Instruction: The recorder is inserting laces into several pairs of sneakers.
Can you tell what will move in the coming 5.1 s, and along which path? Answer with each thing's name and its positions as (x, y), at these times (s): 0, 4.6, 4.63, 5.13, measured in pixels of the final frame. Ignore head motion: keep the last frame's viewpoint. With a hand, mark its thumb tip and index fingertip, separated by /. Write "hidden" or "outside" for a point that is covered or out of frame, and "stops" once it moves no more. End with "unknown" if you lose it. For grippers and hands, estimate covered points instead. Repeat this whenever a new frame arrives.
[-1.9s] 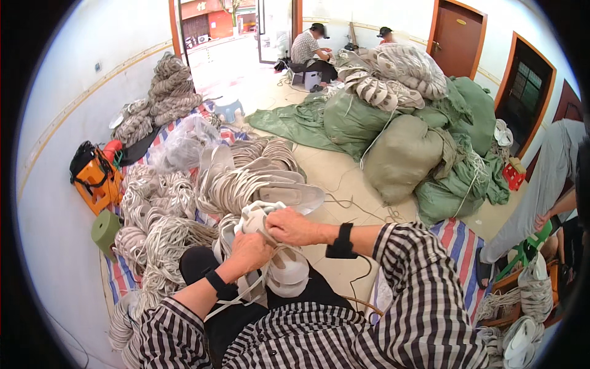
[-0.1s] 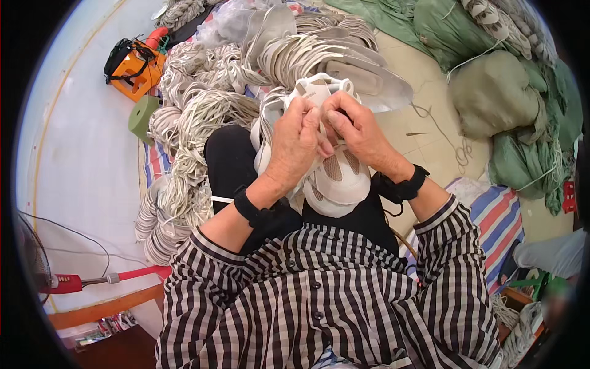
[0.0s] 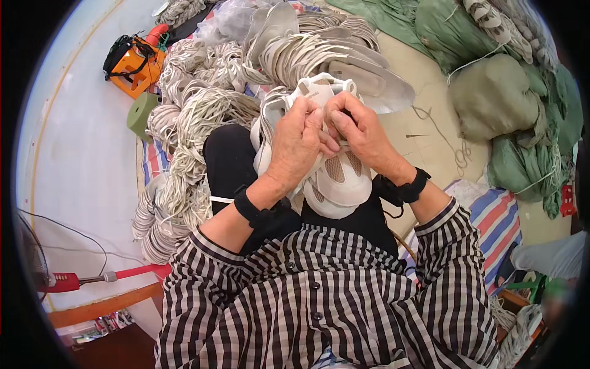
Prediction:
white and tan sneaker upper: (334, 155) (332, 137) stops
flat white shoelace: (332, 145) (349, 133) (349, 132) (313, 173)
right hand: (332, 116)/(335, 120) (406, 127)/(408, 124) (405, 128)/(407, 125) (332, 86)/(314, 60)

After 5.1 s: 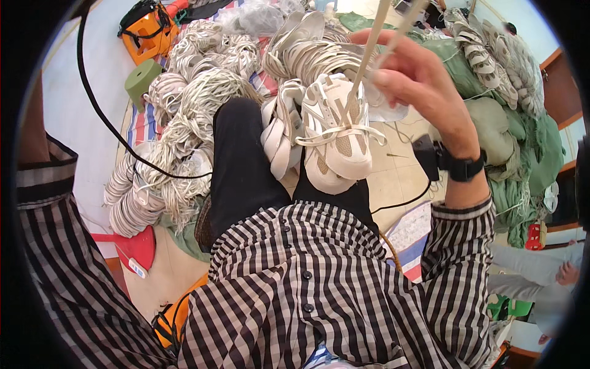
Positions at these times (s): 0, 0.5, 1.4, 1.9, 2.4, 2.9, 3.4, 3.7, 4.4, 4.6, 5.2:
right hand: (381, 69)/(367, 53) (370, 80)/(377, 106) (382, 60)/(379, 82) (347, 64)/(355, 93) outside/(357, 27) (469, 18)/(469, 32) (493, 40)/(489, 47) (497, 45)/(492, 50) (469, 75)/(466, 75) (420, 111)/(420, 111) (373, 161)/(372, 146)

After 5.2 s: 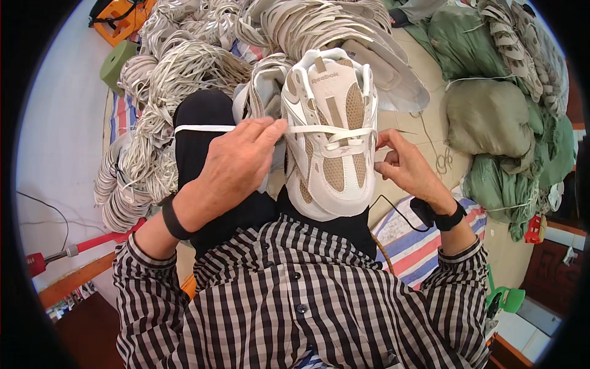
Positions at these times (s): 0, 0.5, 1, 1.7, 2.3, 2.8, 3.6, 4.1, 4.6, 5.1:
flat white shoelace: (341, 135) (340, 138) (341, 135) (348, 148) (340, 126) (343, 139) (333, 145) (324, 147) (330, 140) (323, 143)
left hand: (265, 146)/(282, 121) (215, 141)/(227, 125) (175, 143)/(184, 129) (102, 102)/(109, 86) (261, 129)/(277, 101) (330, 121)/(331, 115) (324, 129)/(320, 121) (321, 137)/(313, 130) (312, 135)/(311, 135) (280, 135)/(278, 140)
right hand: (378, 165)/(378, 145) (401, 144)/(401, 145) (417, 128)/(417, 122) (536, 174)/(536, 164) (473, 193)/(474, 182) (366, 145)/(363, 135) (356, 159)/(356, 146) (339, 160)/(339, 150) (352, 118)/(342, 120) (360, 115)/(345, 121)

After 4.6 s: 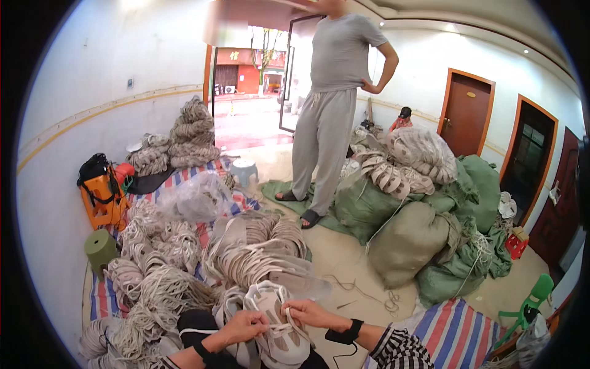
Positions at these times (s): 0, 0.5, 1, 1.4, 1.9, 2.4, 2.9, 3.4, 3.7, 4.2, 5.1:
left hand: (268, 327)/(268, 328) (249, 330)/(249, 333) (203, 334)/(201, 332) (154, 321)/(153, 319) (96, 325)/(96, 327) (91, 336)/(89, 334) unknown
right hand: (287, 312)/(282, 315) (289, 309)/(283, 315) (385, 265)/(381, 266) (455, 264)/(452, 266) (449, 285)/(449, 285) (457, 289)/(457, 287) (431, 282)/(426, 283) (399, 276)/(391, 279) (413, 284)/(411, 280) (509, 266)/(509, 258) (305, 309)/(300, 304)

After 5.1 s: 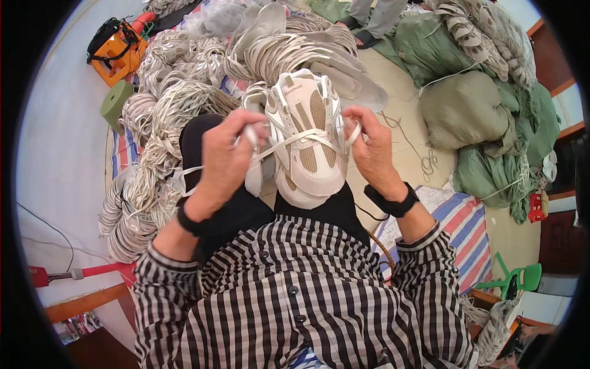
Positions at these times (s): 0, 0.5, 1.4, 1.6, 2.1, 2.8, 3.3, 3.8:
left hand: (251, 128)/(261, 121) (276, 139)/(289, 132) (280, 144)/(299, 124) (288, 144)/(304, 119) (281, 123)/(291, 110) (283, 151)/(289, 141) (294, 140)/(285, 136) (289, 131)/(284, 133)
right hand: (350, 123)/(346, 114) (340, 126)/(338, 114) (335, 128)/(336, 120) (332, 128)/(332, 117) (345, 107)/(337, 99) (340, 137)/(332, 132) (336, 131)/(335, 130) (318, 129)/(318, 123)

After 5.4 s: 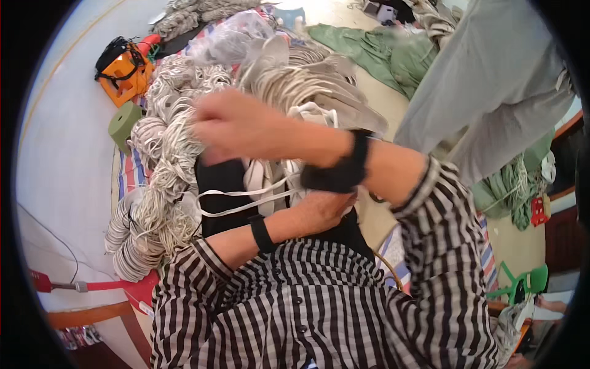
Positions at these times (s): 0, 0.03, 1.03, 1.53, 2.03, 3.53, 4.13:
white and tan sneaker upper: (313, 118) (311, 117) (318, 160) stops
flat white shoelace: (272, 191) (262, 196) (328, 160) (319, 158) (319, 157) (327, 156) (315, 157)
left hand: (344, 206)/(349, 195) (341, 206)/(352, 195) (243, 73)/(247, 80) (245, 90)/(251, 97) (231, 96)/(237, 101) (293, 152)/(291, 148) (170, 173)/(171, 171)
right hand: (223, 130)/(233, 137) (180, 145)/(189, 154) (353, 156)/(349, 152) (343, 195)/(339, 189) (337, 231)/(324, 220) (421, 125)/(409, 125) (362, 137)/(347, 147)

